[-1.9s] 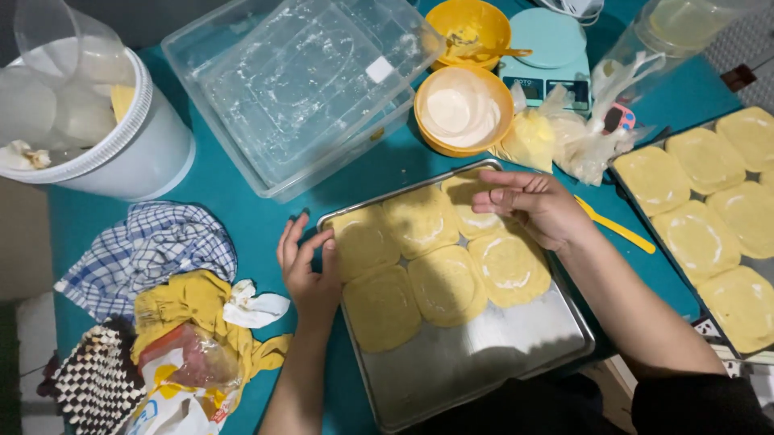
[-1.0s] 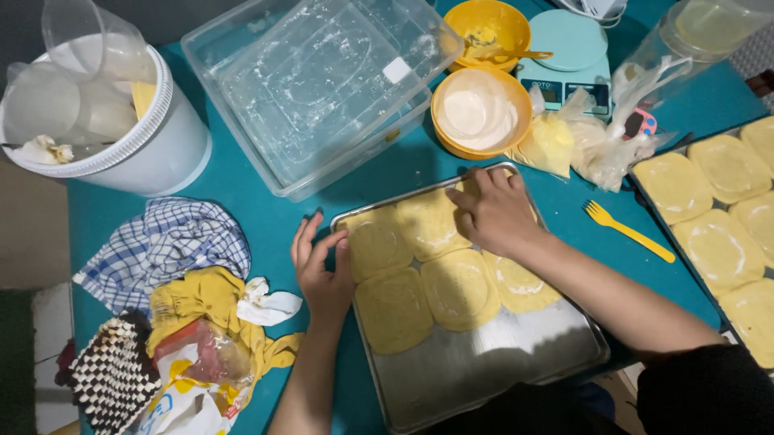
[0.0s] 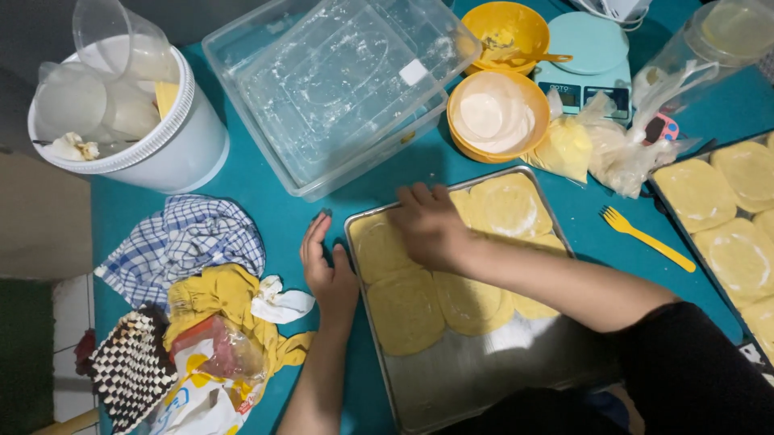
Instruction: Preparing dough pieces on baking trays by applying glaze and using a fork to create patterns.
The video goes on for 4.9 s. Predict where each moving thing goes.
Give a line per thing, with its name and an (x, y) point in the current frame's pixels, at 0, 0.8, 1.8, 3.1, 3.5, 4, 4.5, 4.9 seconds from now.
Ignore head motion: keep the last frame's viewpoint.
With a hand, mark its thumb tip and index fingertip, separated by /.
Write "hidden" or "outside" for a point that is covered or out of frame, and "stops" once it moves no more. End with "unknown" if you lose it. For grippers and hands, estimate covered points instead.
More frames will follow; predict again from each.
left hand: (336, 248)/(329, 221) (341, 247)/(338, 223) (344, 246)/(345, 225) stops
right hand: (405, 230)/(393, 217) (514, 231)/(501, 198) (487, 270)/(464, 247) (549, 199)/(541, 176) (546, 196)/(541, 171) (532, 204)/(523, 174) (501, 208)/(488, 186) (527, 201)/(513, 180)

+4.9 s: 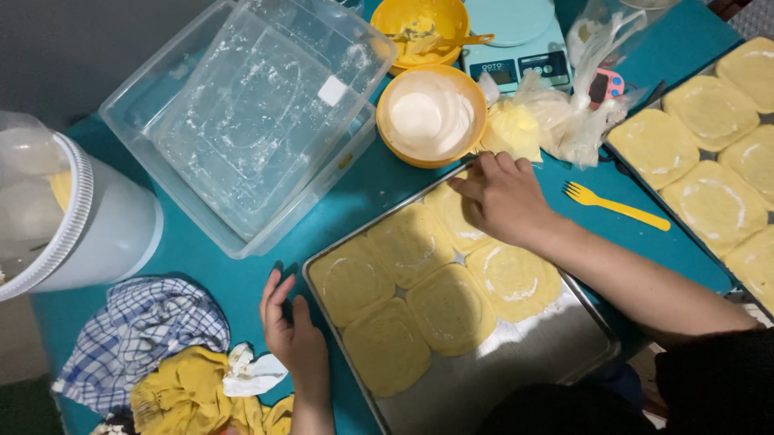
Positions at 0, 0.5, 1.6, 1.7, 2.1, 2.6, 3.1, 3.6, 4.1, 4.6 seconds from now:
right hand: (470, 204)/(450, 186) (461, 202)/(440, 190) (459, 199)/(442, 189) (458, 199)/(440, 191) (466, 193)/(452, 182) (481, 188)/(469, 172) (471, 201)/(455, 187) (465, 207)/(444, 196) (481, 195)/(468, 182) (468, 216)/(449, 190)

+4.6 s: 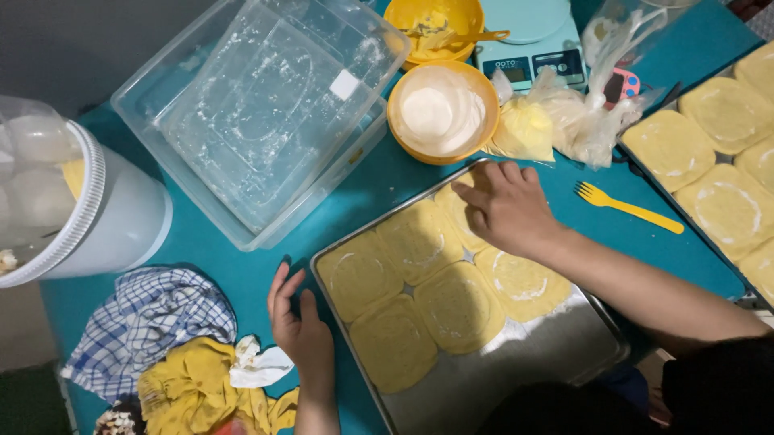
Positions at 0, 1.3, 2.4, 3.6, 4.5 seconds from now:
right hand: (476, 213)/(458, 186) (524, 259)/(511, 225) (488, 276)/(468, 265) (376, 367)/(342, 333) (441, 386)/(404, 339)

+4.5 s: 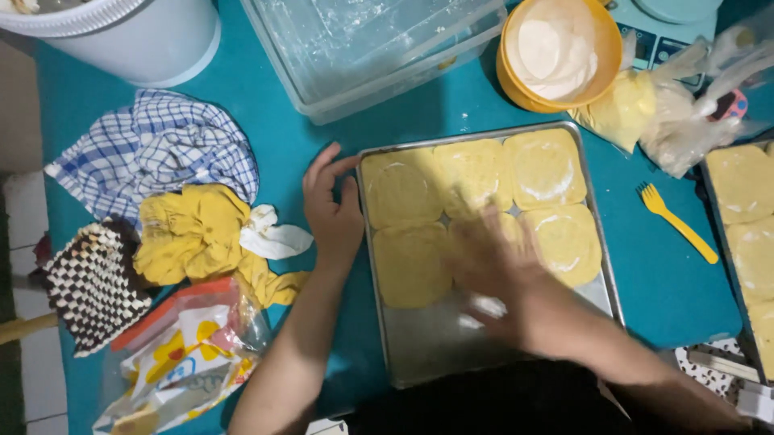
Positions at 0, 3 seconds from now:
baking tray with seven dough pieces: (747, 242) (663, 165)
left hand: (348, 181)/(354, 161) (432, 393)/(414, 277)
right hand: (466, 313)/(449, 258) outside

